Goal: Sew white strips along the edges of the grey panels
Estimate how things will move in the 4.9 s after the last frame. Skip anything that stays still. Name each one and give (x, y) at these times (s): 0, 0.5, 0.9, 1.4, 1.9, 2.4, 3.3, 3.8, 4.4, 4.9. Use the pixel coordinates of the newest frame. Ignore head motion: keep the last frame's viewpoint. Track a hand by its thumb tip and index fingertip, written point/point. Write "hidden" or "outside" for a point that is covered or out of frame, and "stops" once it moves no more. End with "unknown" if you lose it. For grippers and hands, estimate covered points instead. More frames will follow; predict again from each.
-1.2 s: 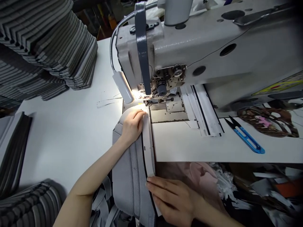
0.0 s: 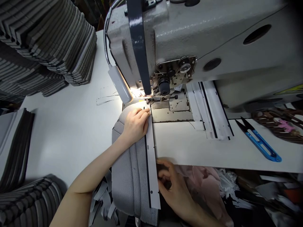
grey panel with black and orange backing: (132, 167) (131, 156) (130, 149) (128, 128) (125, 118) (124, 115) (124, 111) (126, 110) (125, 110) (127, 108)
white strip with black edge: (151, 158) (151, 147) (148, 137) (148, 127) (148, 119) (148, 112) (148, 107) stops
left hand: (148, 118)/(151, 117) (149, 113)/(151, 114) (147, 115)/(153, 112) (147, 124)/(153, 119) (148, 114)/(152, 111) (147, 121)/(153, 117) (149, 117)/(150, 118) (147, 121)/(152, 119) (145, 125)/(154, 121) (144, 117)/(152, 115)
right hand: (160, 178)/(154, 163) (159, 166)/(150, 148) (155, 156)/(148, 139) (153, 144)/(148, 130) (150, 153)/(149, 136) (150, 142)/(150, 127) (152, 126)/(153, 109) (155, 127)/(151, 131) (153, 131)/(152, 134) (155, 125)/(151, 127)

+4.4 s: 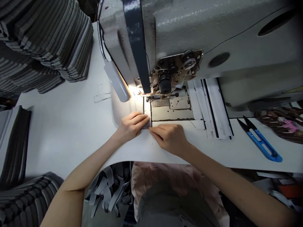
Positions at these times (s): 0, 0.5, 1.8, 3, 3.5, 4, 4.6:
grey panel with black and orange backing: (123, 108) (125, 107) (129, 96) (121, 87) (94, 112) (123, 139) (109, 139)
white strip with black edge: (147, 106) (147, 104) hidden hidden (103, 104) hidden hidden
left hand: (144, 124)/(153, 120) (143, 115)/(152, 113) (142, 101)/(145, 102) (131, 102)/(136, 96) (116, 131)/(117, 133) (17, 77)/(47, 94) unknown
right hand: (152, 130)/(151, 133) (154, 124)/(150, 126) (156, 113)/(150, 112) (153, 114)/(147, 111) (141, 126)/(139, 112) (112, 122)/(102, 106) (110, 119)/(106, 118)

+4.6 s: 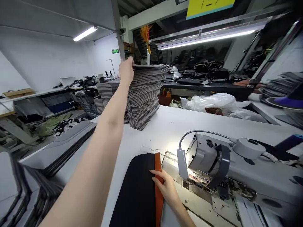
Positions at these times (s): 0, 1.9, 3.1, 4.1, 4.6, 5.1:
grey panel with black and orange backing: (138, 192) (135, 195) (135, 195) (135, 195) (138, 198) (119, 212)
grey stitched padded panel: (147, 66) (91, 179) (26, 193) (111, 129) stops
stack of grey padded panels: (24, 195) (24, 195) (49, 206) (97, 160) (101, 156) (101, 156)
long grey stitched panel: (59, 145) (59, 145) (59, 145) (57, 144) (81, 169) outside
right hand: (154, 175)/(150, 171) (95, 208)/(99, 197) outside (105, 174)/(110, 171) (154, 179)/(157, 164) (161, 191)/(151, 188)

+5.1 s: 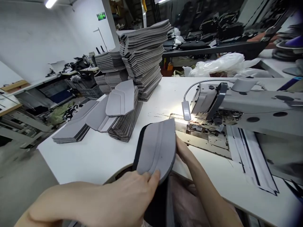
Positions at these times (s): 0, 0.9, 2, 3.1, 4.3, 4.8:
grey panel with black and orange backing: (141, 148) (144, 159) (166, 124) (168, 132) (163, 131) (162, 131)
long grey stitched panel: (158, 148) (177, 174) (197, 141) (206, 157) (198, 146) (204, 145)
white strip with black edge: hidden hidden hidden (261, 155) (194, 176) (190, 173)
left hand: (137, 206)/(161, 173) (184, 133)/(182, 132) (188, 127)/(183, 125) (188, 136)/(194, 135) (192, 138)/(196, 138) (191, 138)/(194, 139)
right hand: (170, 132)/(161, 135) (187, 153)/(182, 152) (196, 145)/(190, 149) (272, 169)/(267, 171) (196, 144)/(189, 141) (193, 162)/(188, 145)

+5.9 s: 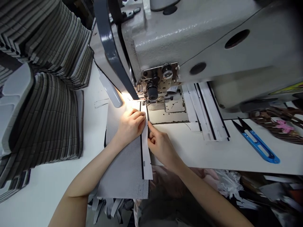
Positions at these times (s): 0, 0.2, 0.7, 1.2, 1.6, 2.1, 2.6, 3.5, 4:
long grey stitched panel: (124, 154) (125, 152) (126, 142) (124, 130) (119, 122) (116, 118) (116, 118) (115, 116) (114, 113)
white strip with black edge: (146, 137) (145, 133) (145, 125) (145, 117) (144, 111) (143, 107) stops
left hand: (145, 118)/(147, 120) (145, 116)/(147, 118) (145, 117)/(146, 119) (145, 112)/(145, 116) (145, 119)/(147, 119) (144, 114)/(146, 117) (145, 118)/(146, 120) (139, 122)/(147, 121) (140, 113)/(146, 112)
right hand: (150, 139)/(144, 121) (149, 136)/(146, 121) (151, 140)/(144, 120) (147, 143)/(148, 123) (148, 135)/(150, 114) (148, 129)/(153, 106) (149, 124)/(148, 109) (152, 131)/(148, 132) (153, 122)/(144, 120)

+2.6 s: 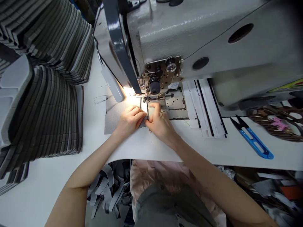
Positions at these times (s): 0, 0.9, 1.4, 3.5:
long grey stitched panel: (116, 113) (115, 112) (114, 109) (123, 100)
white strip with black edge: (144, 104) (144, 105) (144, 103) (134, 99)
left hand: (145, 114)/(146, 117) (139, 118)/(147, 117) (140, 109)/(147, 108) (122, 104)/(125, 99)
right hand: (149, 120)/(149, 106) (152, 127)/(148, 129) (153, 119)/(144, 117) (150, 119)/(149, 119)

